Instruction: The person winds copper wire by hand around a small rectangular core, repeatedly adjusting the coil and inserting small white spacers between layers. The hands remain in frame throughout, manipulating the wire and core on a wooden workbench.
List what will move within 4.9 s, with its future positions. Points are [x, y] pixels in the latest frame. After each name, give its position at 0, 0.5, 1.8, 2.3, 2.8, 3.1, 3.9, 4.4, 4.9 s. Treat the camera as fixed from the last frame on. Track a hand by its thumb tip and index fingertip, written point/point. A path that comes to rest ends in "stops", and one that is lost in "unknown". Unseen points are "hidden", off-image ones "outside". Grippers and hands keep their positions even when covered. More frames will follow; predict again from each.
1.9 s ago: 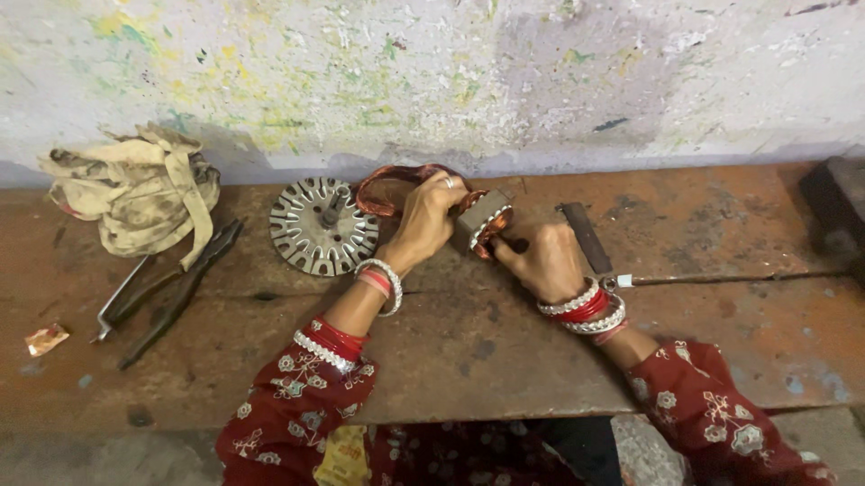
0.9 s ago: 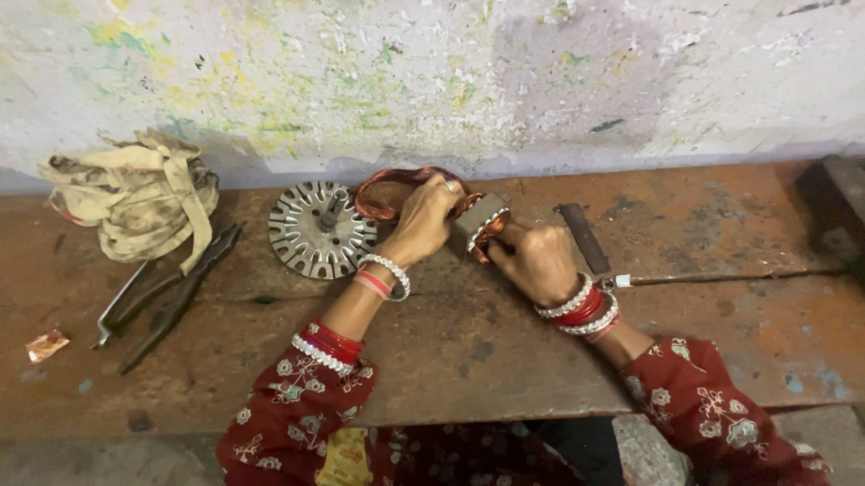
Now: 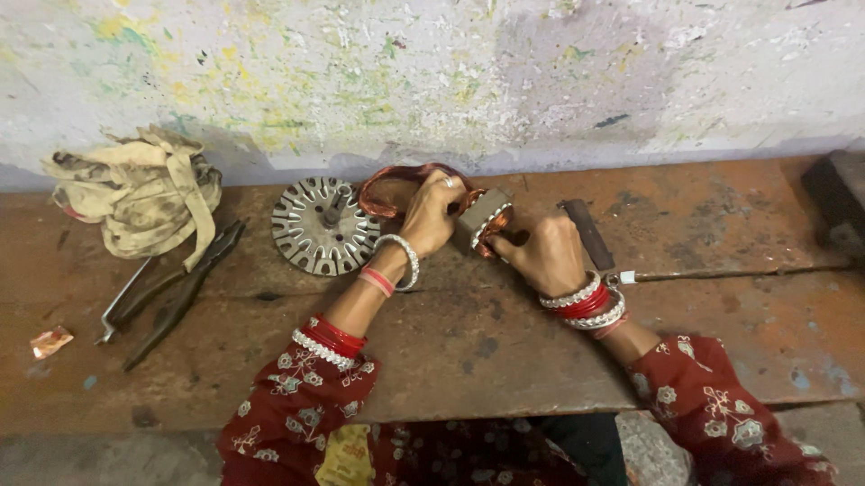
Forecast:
right hand: [498, 241]/[510, 226] [494, 240]/[502, 228] [500, 228]/[499, 222] [497, 239]/[510, 225] [529, 214]/[526, 183] [513, 225]/[502, 175] [520, 234]/[508, 177] [506, 208]/[507, 181] [533, 201]/[540, 208]

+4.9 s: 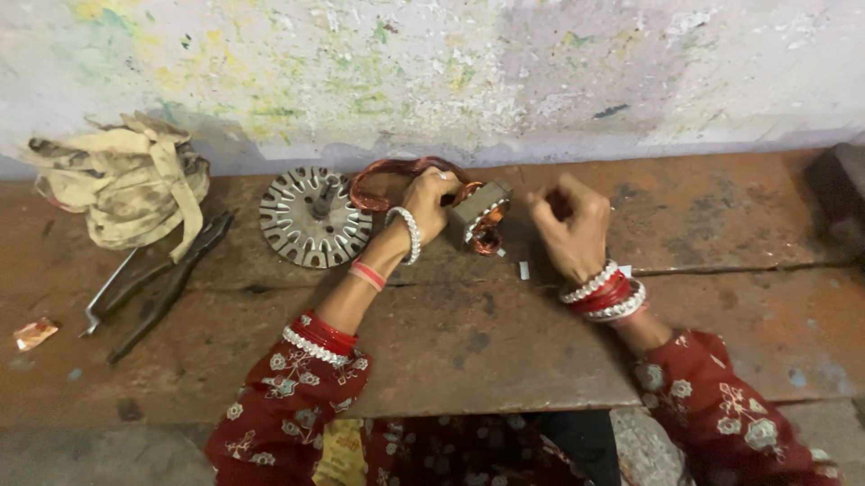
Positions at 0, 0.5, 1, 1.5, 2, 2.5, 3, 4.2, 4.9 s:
right hand: [532, 192]/[540, 199] [489, 235]/[504, 222] [504, 233]/[517, 242] [500, 230]/[501, 214] [503, 222]/[508, 220] [495, 232]/[501, 224] [517, 198]/[512, 162] [497, 233]/[505, 218] [511, 228]/[529, 243]

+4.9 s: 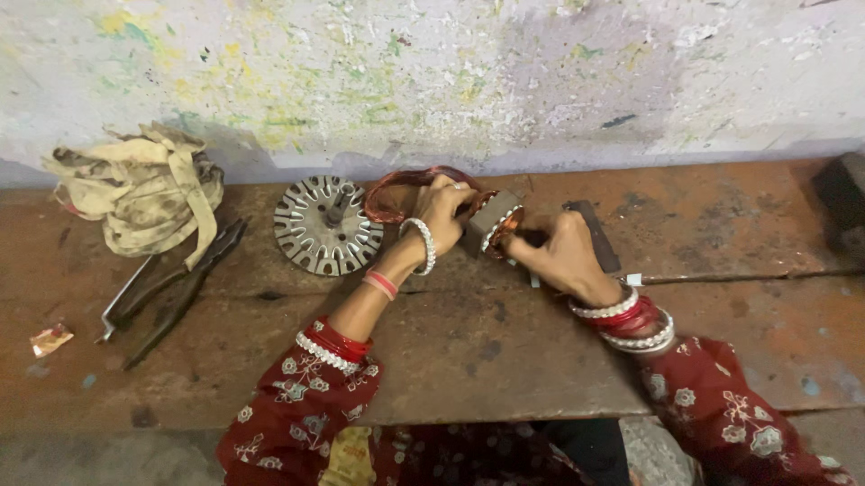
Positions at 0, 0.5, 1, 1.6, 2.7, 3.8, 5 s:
left hand: [450, 216]/[474, 194] [471, 214]/[481, 197] [470, 223]/[486, 200] [469, 221]/[483, 199] [467, 216]/[474, 199] [453, 220]/[476, 204] [458, 221]/[480, 204]
right hand: [517, 236]/[535, 251] [533, 228]/[528, 254] [506, 245]/[510, 244] [534, 229]/[536, 238] [510, 250]/[510, 245] [523, 283]/[495, 252] [516, 270]/[510, 244]

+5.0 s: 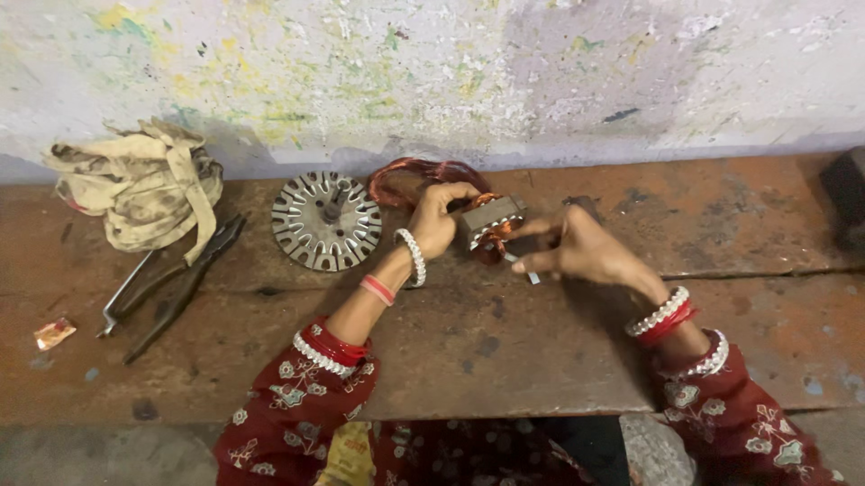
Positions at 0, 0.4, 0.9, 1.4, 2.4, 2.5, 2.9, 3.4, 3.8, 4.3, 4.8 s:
rectangular metal stator core with copper windings: [491, 221] [490, 223] [491, 225] [495, 218] [505, 212] [504, 213] [506, 214] [498, 199] stops
left hand: [460, 217]/[482, 199] [460, 217]/[479, 204] [461, 222]/[486, 205] [467, 219]/[485, 193] [518, 263]/[493, 158] [516, 273]/[493, 158] [535, 264]/[492, 167] [509, 222]/[482, 172] [515, 228]/[488, 166] [509, 219]/[487, 180] [500, 215]/[484, 175]
right hand: [518, 266]/[512, 240] [519, 322]/[494, 257] [495, 272]/[502, 257] [504, 250]/[510, 245] [534, 246]/[519, 234] [537, 246]/[522, 231] [543, 255]/[513, 237] [541, 216]/[528, 214] [504, 276]/[506, 274] [471, 356]/[438, 337] [524, 273]/[526, 246]

